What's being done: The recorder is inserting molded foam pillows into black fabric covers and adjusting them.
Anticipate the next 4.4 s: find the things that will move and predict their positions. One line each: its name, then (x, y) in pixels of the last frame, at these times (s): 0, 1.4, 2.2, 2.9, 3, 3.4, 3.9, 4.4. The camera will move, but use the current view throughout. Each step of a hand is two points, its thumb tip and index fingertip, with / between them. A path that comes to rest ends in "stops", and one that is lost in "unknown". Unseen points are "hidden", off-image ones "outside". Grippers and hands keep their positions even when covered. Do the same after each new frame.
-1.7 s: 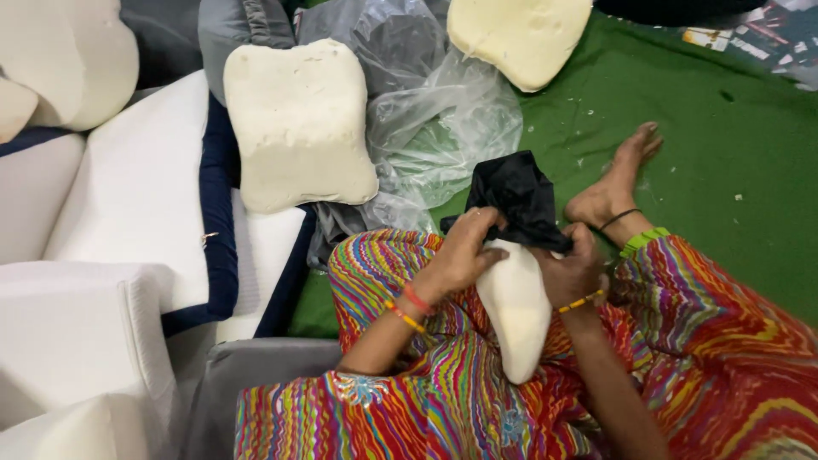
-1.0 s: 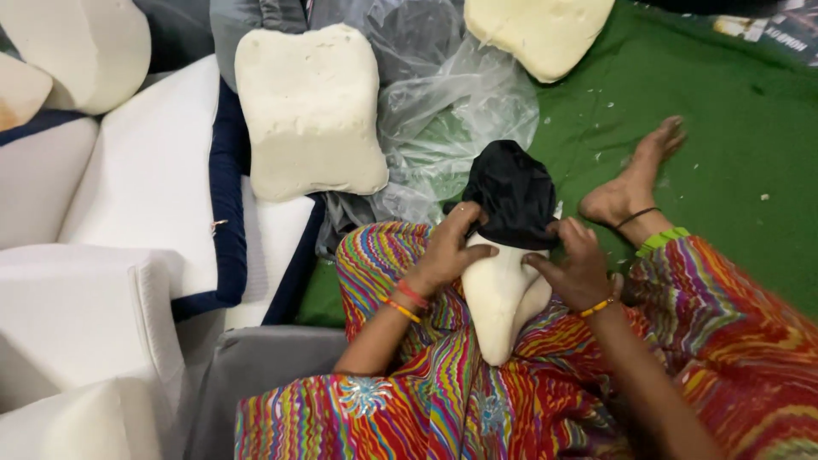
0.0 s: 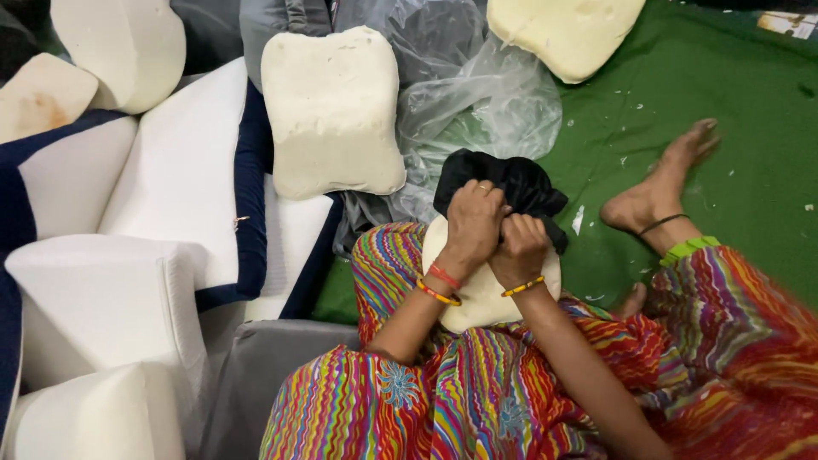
cream molded foam pillow: (488, 281) (524, 260) (540, 225) (514, 257) (515, 261) (524, 250) (535, 247) (544, 252)
black fabric pillow cover: (504, 185) (519, 172) (541, 138) (511, 165) (511, 169) (529, 158) (539, 154) (544, 154)
left hand: (504, 208)/(496, 207) (541, 200)/(521, 197) (520, 188)/(504, 174) (510, 207)/(496, 176) (508, 213)/(497, 177) (516, 207)/(511, 180) (531, 212)/(523, 176) (539, 221)/(534, 182)
right hand: (494, 230)/(501, 233) (585, 147)/(581, 151) (586, 179)/(581, 173) (542, 193)/(539, 181) (539, 197)/(539, 185) (568, 176)/(571, 170) (564, 182)/(558, 168) (568, 178)/(565, 169)

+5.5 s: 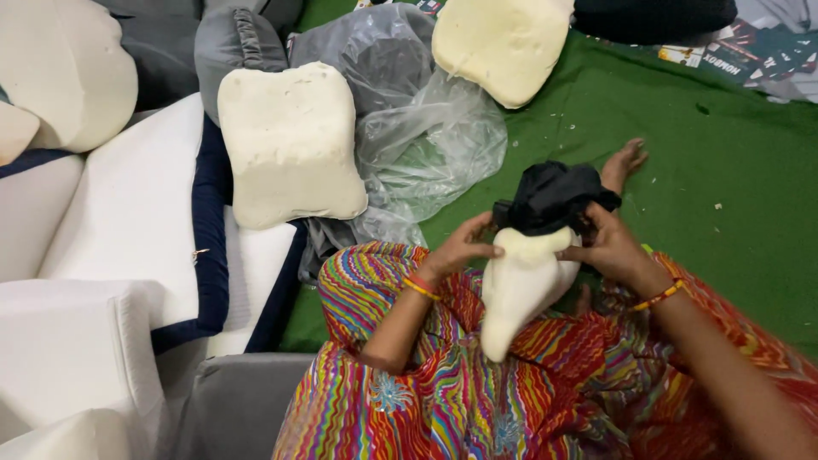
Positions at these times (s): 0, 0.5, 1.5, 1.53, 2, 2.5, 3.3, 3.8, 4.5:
cream molded foam pillow: (525, 279) (531, 296) (523, 293) (522, 292) (473, 257) (456, 252) (514, 248) (525, 243) (531, 257)
black fabric pillow cover: (556, 197) (550, 211) (546, 212) (545, 211) (471, 179) (429, 179) (504, 173) (523, 163) (526, 177)
left hand: (505, 247)/(513, 213) (520, 250)/(508, 237) (515, 255)/(507, 233) (512, 253)/(506, 231) (432, 226)/(421, 224) (480, 195)/(474, 186) (481, 201)/(478, 189) (497, 189)/(494, 178) (507, 231)/(510, 191)
right hand: (558, 253)/(560, 209) (559, 243)/(562, 229) (557, 255)/(564, 231) (556, 253)/(562, 230) (473, 221)/(470, 212) (496, 252)/(513, 241) (498, 249)/(527, 226) (523, 241)/(551, 219) (560, 223)/(558, 208)

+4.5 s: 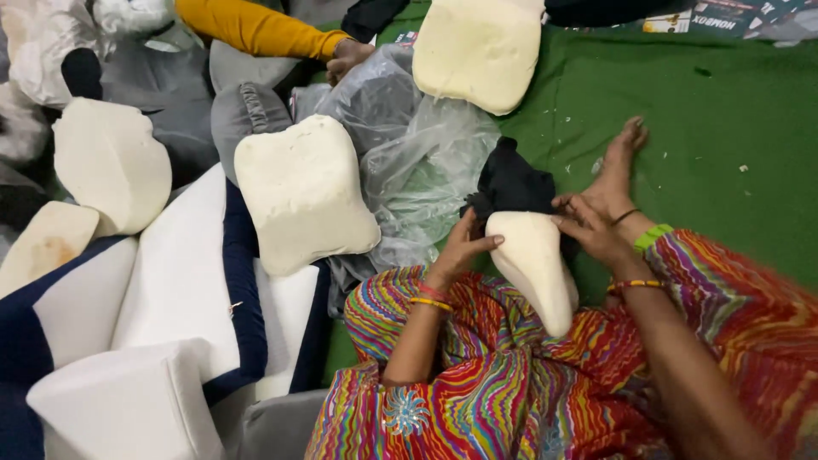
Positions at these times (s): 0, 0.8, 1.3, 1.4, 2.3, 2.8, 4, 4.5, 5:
cream molded foam pillow: (533, 261) (517, 280) (565, 287) (568, 281) (549, 279) (528, 288) (520, 263) (515, 281) (488, 282)
black fabric pillow cover: (513, 184) (550, 201) (583, 203) (588, 196) (518, 196) (507, 207) (503, 192) (509, 205) (462, 212)
left hand: (501, 239)/(498, 201) (492, 232)/(486, 223) (523, 225)/(527, 226) (535, 227)/(534, 221) (505, 235)/(502, 210) (500, 249)/(489, 224) (493, 227)/(479, 212) (504, 253)/(480, 242) (409, 240)/(389, 235)
right hand: (557, 222)/(553, 208) (537, 261)/(564, 238) (608, 270)/(604, 224) (615, 268)/(619, 233) (564, 243)/(566, 216) (534, 280)/(547, 235) (540, 242)/(547, 220) (519, 265)/(544, 238) (442, 263)/(452, 261)

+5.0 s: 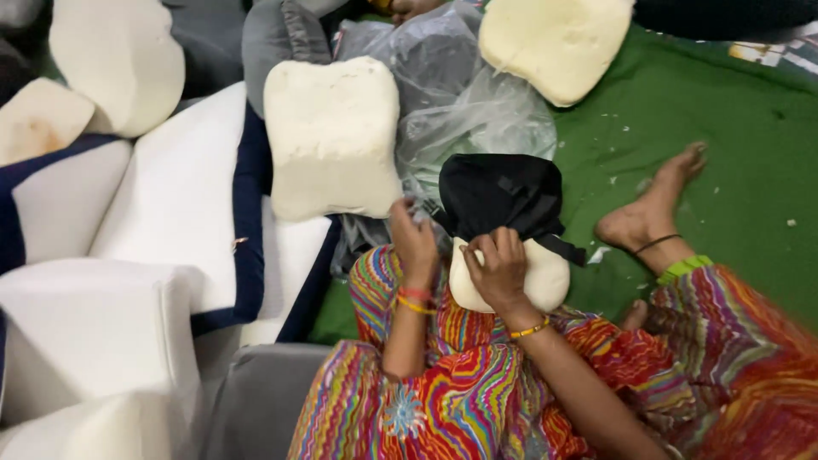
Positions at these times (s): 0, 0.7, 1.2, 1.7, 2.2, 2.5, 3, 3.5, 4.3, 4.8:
cream molded foam pillow: (511, 273) (518, 275) (504, 265) (499, 268) (536, 264) (536, 266) (549, 247) (523, 250) (559, 307) (521, 253)
black fabric pillow cover: (501, 195) (497, 199) (480, 191) (488, 196) (511, 179) (508, 189) (543, 164) (539, 187) (575, 223) (548, 180)
left hand: (434, 212)/(414, 202) (449, 235)/(442, 235) (512, 208)/(501, 195) (459, 164)/(450, 161) (507, 220)/(498, 212) (500, 232)/(498, 232) (501, 213)/(497, 197) (496, 225)/(487, 228) (509, 245)/(499, 250) (492, 220)/(493, 208)
right hand: (467, 244)/(479, 244) (467, 247)/(486, 233) (542, 263)/(555, 249) (544, 262)/(553, 244) (552, 260)/(569, 229) (533, 274)/(563, 247) (601, 268)/(582, 255) (553, 286)/(559, 278) (593, 299)/(618, 283) (568, 272)/(577, 257)

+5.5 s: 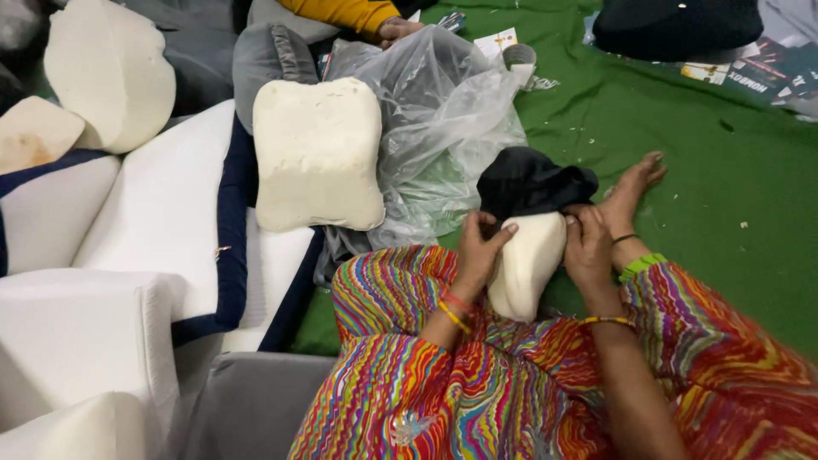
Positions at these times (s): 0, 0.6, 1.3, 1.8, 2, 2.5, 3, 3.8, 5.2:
cream molded foam pillow: (527, 261) (511, 274) (520, 280) (519, 292) (519, 293) (520, 304) (522, 292) (536, 291) (528, 256)
black fabric pillow cover: (532, 183) (526, 195) (539, 201) (535, 211) (541, 215) (548, 228) (541, 214) (570, 212) (512, 167)
left hand: (511, 225)/(491, 222) (500, 237)/(486, 226) (508, 266)/(498, 236) (504, 272)/(490, 251) (501, 268)/(487, 251) (512, 291)/(498, 269) (511, 261)/(495, 242) (541, 254)/(525, 237) (549, 207)/(542, 194)
right hand: (571, 217)/(568, 211) (547, 245)/(548, 231) (559, 245)/(565, 234) (549, 254)/(559, 235) (553, 263)/(562, 241) (547, 278)/(560, 245) (548, 255)/(565, 247) (559, 252)/(575, 244) (553, 253)/(565, 235)

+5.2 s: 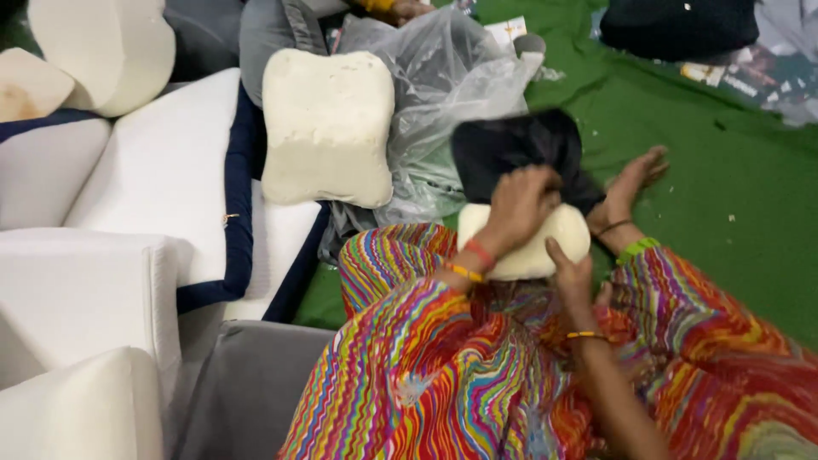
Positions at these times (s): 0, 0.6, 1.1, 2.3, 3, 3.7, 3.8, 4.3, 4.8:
cream molded foam pillow: (527, 243) (519, 233) (566, 242) (580, 269) (550, 243) (519, 253) (508, 258) (485, 270) (510, 238)
black fabric pillow cover: (521, 153) (552, 184) (565, 178) (571, 194) (550, 188) (510, 199) (508, 205) (486, 206) (512, 196)
left hand: (554, 195)/(549, 182) (485, 206)/(485, 203) (522, 208)/(520, 204) (567, 245)/(551, 228) (530, 241)/(525, 233) (495, 247)/(482, 241) (482, 242)/(470, 233) (445, 244)/(437, 235) (460, 210)/(467, 198)
right hand: (550, 241)/(561, 225) (521, 321)/(518, 313) (617, 221)/(619, 201) (583, 262)/(613, 233) (554, 261)/(545, 230) (496, 252)/(489, 222) (490, 260)/(482, 223) (459, 254)/(448, 231) (508, 208)/(513, 194)

